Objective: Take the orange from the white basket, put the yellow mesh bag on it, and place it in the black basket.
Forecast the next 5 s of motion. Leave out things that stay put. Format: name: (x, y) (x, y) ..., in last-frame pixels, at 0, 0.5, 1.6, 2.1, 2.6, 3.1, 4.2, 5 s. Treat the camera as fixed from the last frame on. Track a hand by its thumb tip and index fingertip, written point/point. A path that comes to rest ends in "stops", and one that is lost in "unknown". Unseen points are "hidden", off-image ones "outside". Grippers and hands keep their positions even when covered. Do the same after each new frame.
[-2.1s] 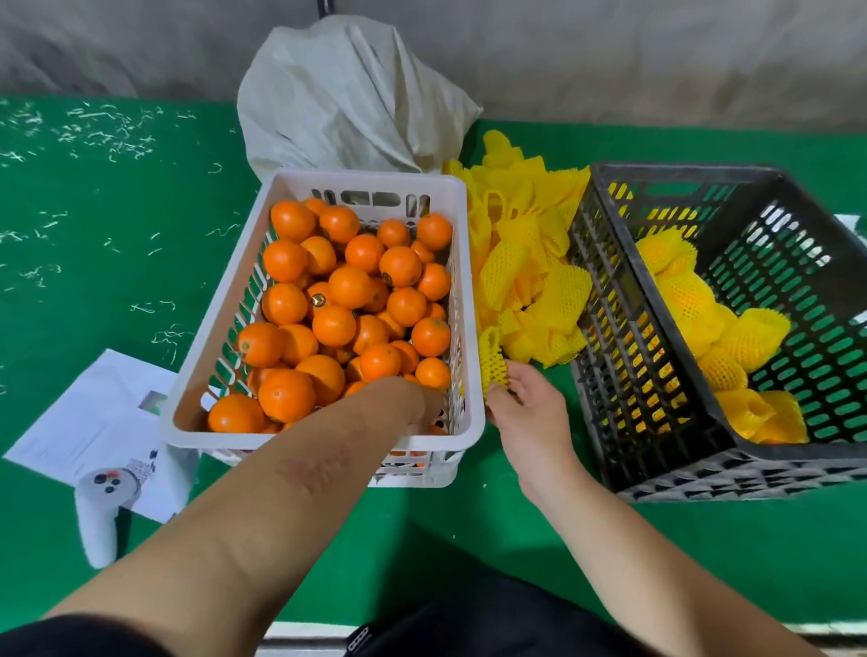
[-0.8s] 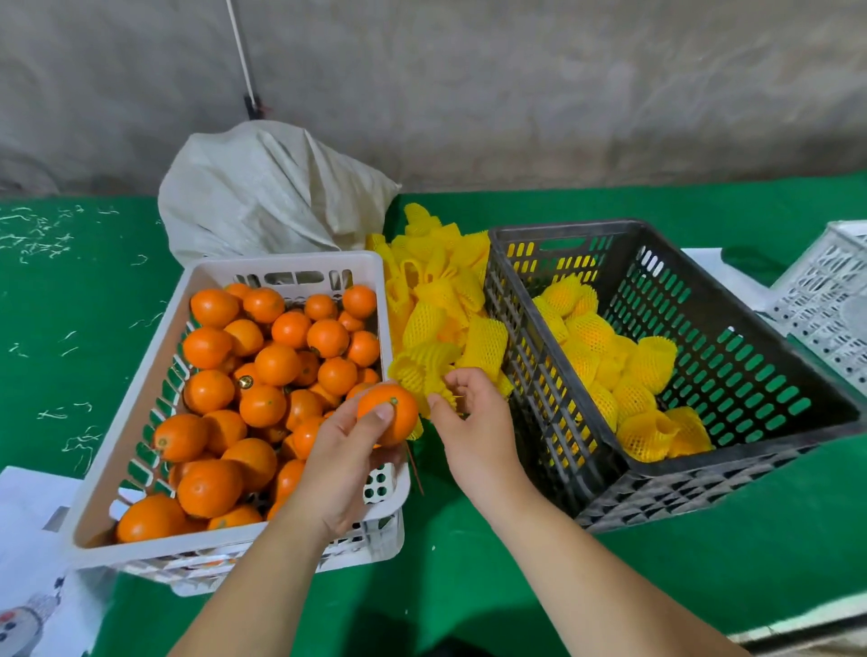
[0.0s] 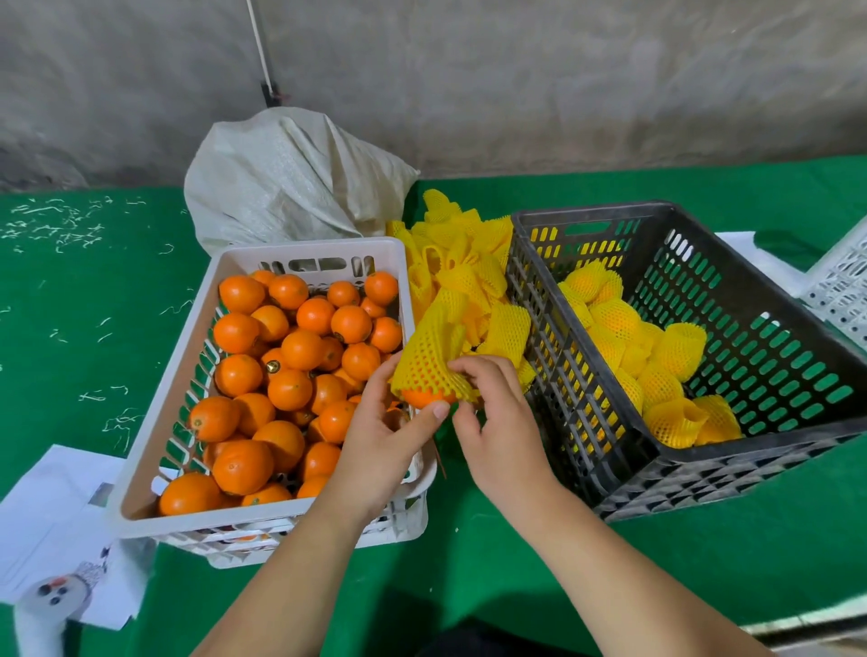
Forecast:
orange: (428, 383) (430, 389) (470, 386) (631, 293) (600, 290) stops
yellow mesh sleeve: (433, 355) (432, 379) (468, 383) (625, 293) (599, 288) stops
orange: hidden hidden hidden hidden hidden (338, 421) (414, 396) (423, 390)
yellow mesh sleeve: hidden hidden hidden hidden (447, 317) (440, 308) (436, 350) (430, 363)
left hand: (443, 399)/(417, 351) (425, 405)/(419, 373) (423, 409)/(427, 381) (428, 397)/(410, 357) (409, 385)/(410, 367) (339, 438)/(347, 391) (425, 403)/(409, 363) (429, 391)/(414, 365)
right hand: (464, 402)/(451, 364) (453, 428)/(454, 385) (438, 414)/(468, 362) (573, 302)/(636, 296) (481, 376)/(481, 340) (434, 348)/(428, 322) (458, 371)/(444, 358) (463, 395)/(448, 380)

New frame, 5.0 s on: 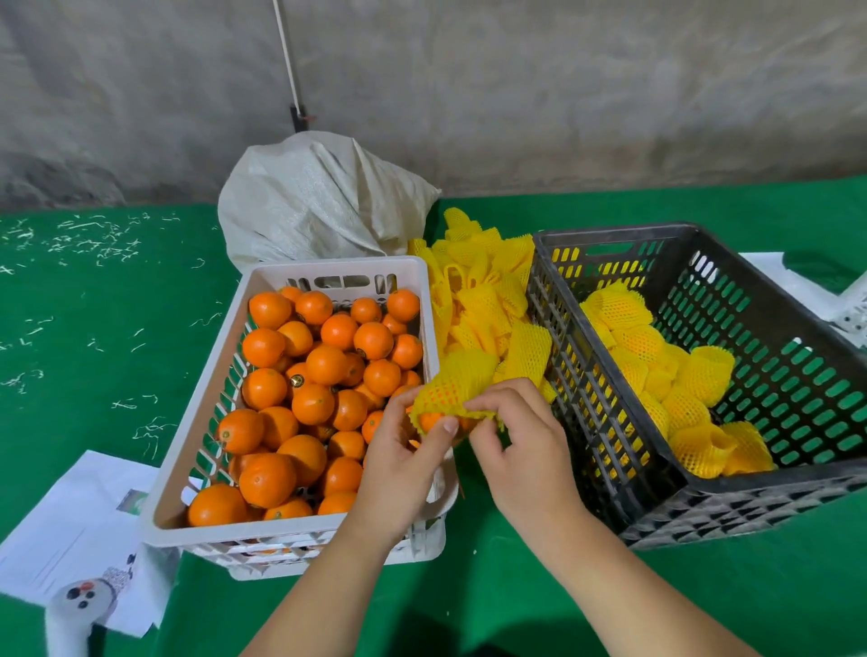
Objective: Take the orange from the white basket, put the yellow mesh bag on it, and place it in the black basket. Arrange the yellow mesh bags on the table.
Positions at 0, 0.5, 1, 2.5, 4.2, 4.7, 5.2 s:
orange: (446, 410) (455, 408) (453, 409) (754, 374) stops
yellow mesh sleeve: (454, 385) (455, 404) (455, 405) (763, 375) stops
pile of yellow mesh sleeves: (478, 298) (478, 298) (478, 298) (478, 298) hidden (504, 387) (531, 431)
left hand: (453, 412)/(438, 386) (464, 443)/(443, 379) (481, 441)/(448, 383) (535, 412)/(534, 383) unknown
right hand: (486, 417)/(472, 401) (496, 448)/(483, 378) (439, 458)/(471, 387) (614, 408)/(615, 330) unknown

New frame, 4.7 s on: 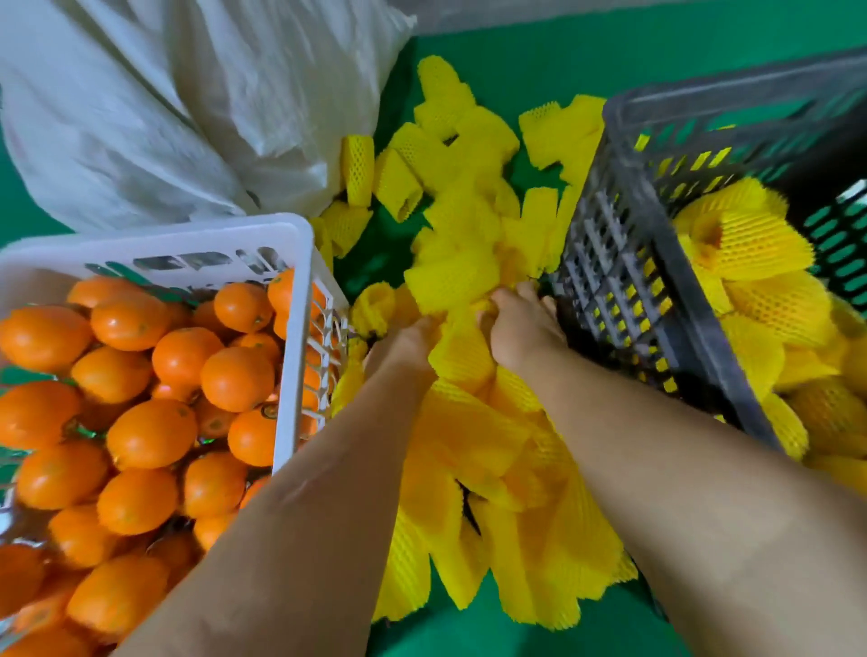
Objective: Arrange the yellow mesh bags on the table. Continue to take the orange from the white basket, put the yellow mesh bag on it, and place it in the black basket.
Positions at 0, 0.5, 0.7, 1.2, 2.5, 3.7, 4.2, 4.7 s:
pile of yellow mesh sleeves: (481, 400) (500, 516) (512, 579) (487, 506) (454, 463) (464, 468) stops
black plastic basket: (745, 271) (745, 271) (745, 271) (745, 271) (745, 271) (745, 271) outside (819, 475)
left hand: (436, 340)/(426, 319) (470, 418)/(449, 375) (462, 478)/(460, 413) outside/(542, 608) outside/(520, 649) (495, 567)/(437, 489) unknown
right hand: (485, 305)/(491, 302) (513, 426)/(518, 372) (545, 409)/(545, 332) outside/(555, 600) outside (737, 606)/(854, 499) (764, 637)/(765, 558) outside/(595, 632)

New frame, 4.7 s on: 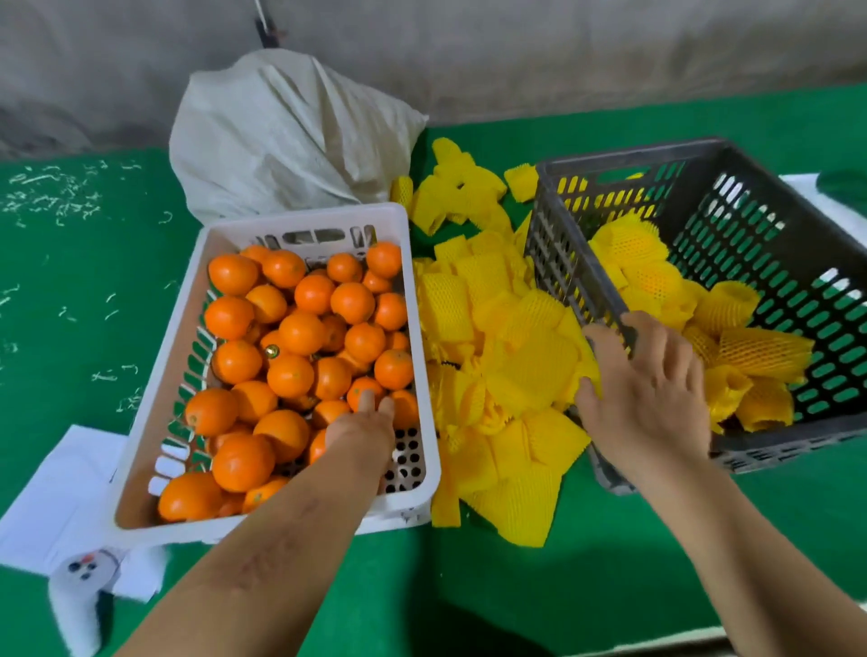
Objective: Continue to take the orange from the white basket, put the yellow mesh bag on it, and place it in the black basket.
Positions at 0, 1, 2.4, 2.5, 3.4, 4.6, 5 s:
orange: hidden (373, 431) (492, 360) (495, 360) (524, 396) (528, 354) (502, 355)
yellow mesh sleeve: hidden (507, 360) (531, 357) (530, 355) (536, 350) (527, 320) (511, 331)
left hand: (383, 451)/(384, 390) (375, 441)/(372, 405) (469, 352)/(457, 333) (474, 357)/(470, 341) (530, 380)/(484, 341) (547, 383)/(509, 320) (522, 369)/(473, 325)
right hand: (582, 389)/(592, 334) (497, 411)/(485, 373) (538, 347)/(534, 334) (540, 347)/(539, 332) (554, 369)/(544, 355) (575, 341)/(552, 307) (545, 372)/(543, 332)

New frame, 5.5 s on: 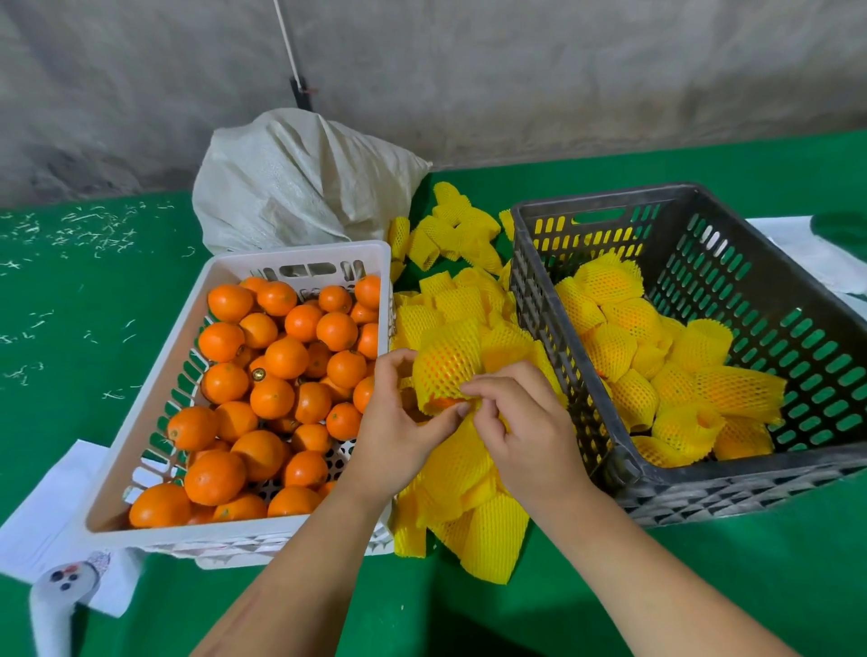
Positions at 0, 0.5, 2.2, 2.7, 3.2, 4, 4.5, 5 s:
orange: hidden hidden hidden hidden (362, 434) (458, 421) (442, 412) (445, 404)
yellow mesh sleeve: hidden hidden (486, 365) (447, 443) (442, 416) (471, 377) (460, 372) (449, 379)
left hand: (466, 400)/(425, 357) (460, 402)/(421, 349) (372, 360)/(377, 345) unknown
right hand: (489, 389)/(471, 381) (459, 402)/(466, 354) (484, 395)/(483, 372) (455, 431)/(455, 427) (471, 406)/(473, 399) (474, 390)/(472, 379) (477, 398)/(470, 391) (463, 411)/(443, 382)

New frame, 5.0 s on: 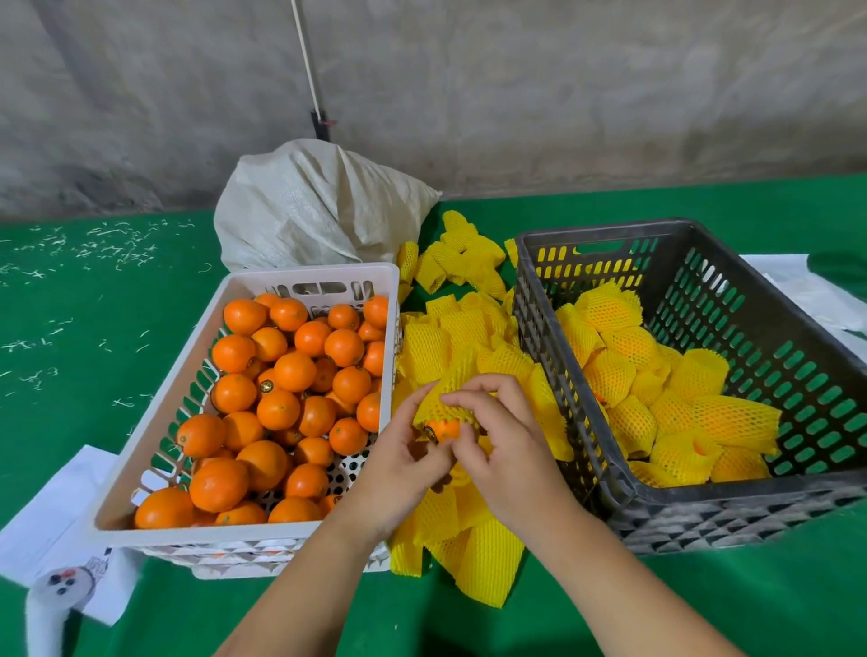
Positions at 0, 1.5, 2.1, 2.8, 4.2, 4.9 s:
orange: (446, 417) (463, 422) (463, 418) hidden (637, 436) (637, 436)
yellow mesh sleeve: (451, 393) (462, 418) (463, 414) hidden (635, 428) (635, 428)
orange: hidden hidden hidden hidden (363, 411) (424, 406)
yellow mesh sleeve: hidden hidden hidden hidden (430, 430) (471, 418)
left hand: (459, 443)/(447, 383) (468, 464)/(449, 384) (468, 456)/(447, 390) (429, 417)/(432, 394) (375, 422)/(373, 389) (424, 401)/(424, 377)
right hand: (463, 424)/(445, 395) (432, 449)/(462, 385) (428, 444)/(460, 380) (587, 351)/(620, 343) (448, 435)/(444, 405) (473, 422)/(475, 392)

